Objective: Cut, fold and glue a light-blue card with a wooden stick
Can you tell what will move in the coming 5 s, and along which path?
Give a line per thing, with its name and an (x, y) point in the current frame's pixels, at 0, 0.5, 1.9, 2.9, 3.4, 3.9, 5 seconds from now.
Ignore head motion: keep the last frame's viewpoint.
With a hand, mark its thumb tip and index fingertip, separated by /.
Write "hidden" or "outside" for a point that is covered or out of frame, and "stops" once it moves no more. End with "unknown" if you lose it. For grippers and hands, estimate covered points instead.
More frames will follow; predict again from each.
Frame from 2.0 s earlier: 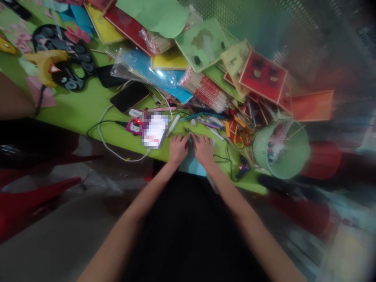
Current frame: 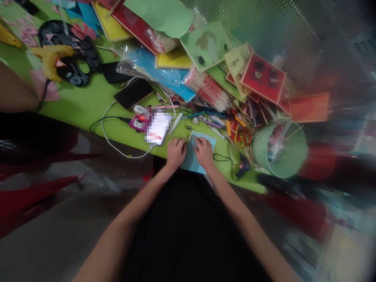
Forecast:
left hand: (184, 144)/(186, 139) (184, 141)/(186, 136) (190, 140)/(193, 133) (189, 139)/(189, 133) (189, 138)/(189, 130) stops
right hand: (194, 146)/(193, 136) (195, 143)/(193, 137) (204, 145)/(203, 136) (210, 149)/(209, 142) (223, 147)/(222, 144) (223, 138)/(222, 135) (224, 135)/(221, 133)

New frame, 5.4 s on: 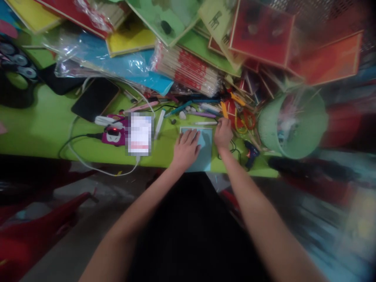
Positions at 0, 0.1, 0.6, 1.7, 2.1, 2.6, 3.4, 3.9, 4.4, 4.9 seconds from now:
left hand: (198, 145)/(200, 132) (203, 147)/(206, 133) (210, 145)/(213, 132) (205, 146)/(207, 131) (185, 143)/(182, 129) (184, 141)/(182, 127) (185, 141)/(183, 128) (186, 141)/(183, 128) (185, 140)/(183, 128) (180, 140)/(182, 128)

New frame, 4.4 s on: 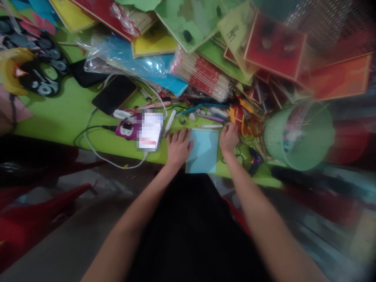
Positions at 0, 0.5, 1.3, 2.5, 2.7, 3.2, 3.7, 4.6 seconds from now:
right hand: (227, 127)/(225, 126) (222, 127)/(224, 126) (215, 128)/(225, 126) stops

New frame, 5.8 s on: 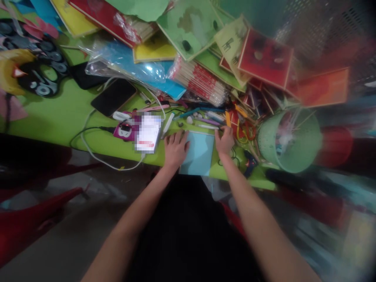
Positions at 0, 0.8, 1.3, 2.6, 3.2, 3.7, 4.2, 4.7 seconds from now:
right hand: (217, 129)/(221, 129) (218, 129)/(220, 129) (217, 129)/(220, 129) (207, 142)/(203, 137) (202, 151)/(198, 145) (199, 169)/(193, 161) (193, 186)/(189, 182) (202, 145)/(197, 135)

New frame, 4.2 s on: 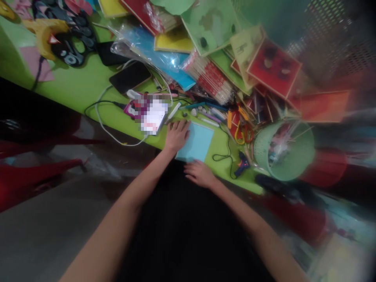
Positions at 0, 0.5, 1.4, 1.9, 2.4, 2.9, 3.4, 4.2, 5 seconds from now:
left hand: (189, 131)/(190, 121) (188, 131)/(190, 121) (188, 132)/(190, 122) (185, 129)/(187, 121) (185, 130)/(187, 122) (186, 129)/(188, 120) (187, 132)/(187, 122) (180, 145)/(181, 135) (185, 136)/(189, 127)
right hand: (185, 173)/(182, 169) (200, 137)/(198, 128) (210, 129)/(208, 132) (193, 146)/(189, 143) (191, 133)/(189, 122) (194, 148)/(195, 136) (200, 155)/(202, 144) (198, 144)/(198, 133) (201, 150)/(204, 140)

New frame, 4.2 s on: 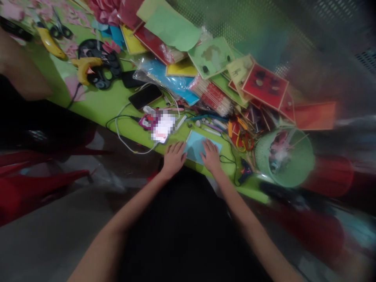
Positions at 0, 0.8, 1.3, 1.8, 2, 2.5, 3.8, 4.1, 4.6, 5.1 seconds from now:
wooden stick: hidden hidden hidden hidden hidden hidden (250, 127) (248, 115) (219, 106) (218, 124)
left hand: (186, 153)/(187, 144) (190, 145)/(193, 137) (190, 141)/(191, 133) (190, 142)/(192, 134) (190, 142)/(192, 135) (190, 143)/(192, 135) (190, 141)/(192, 133) (190, 141)/(192, 133) (190, 141)/(192, 133) (197, 131)/(201, 120)
right hand: (201, 152)/(201, 142) (205, 158)/(207, 148) (226, 126)/(225, 121) (228, 111)/(231, 114) (231, 110)/(232, 112) (221, 113)/(224, 111) (267, 137)/(268, 139) (254, 121)/(256, 121) (220, 108)/(221, 111) (234, 125)/(235, 126)

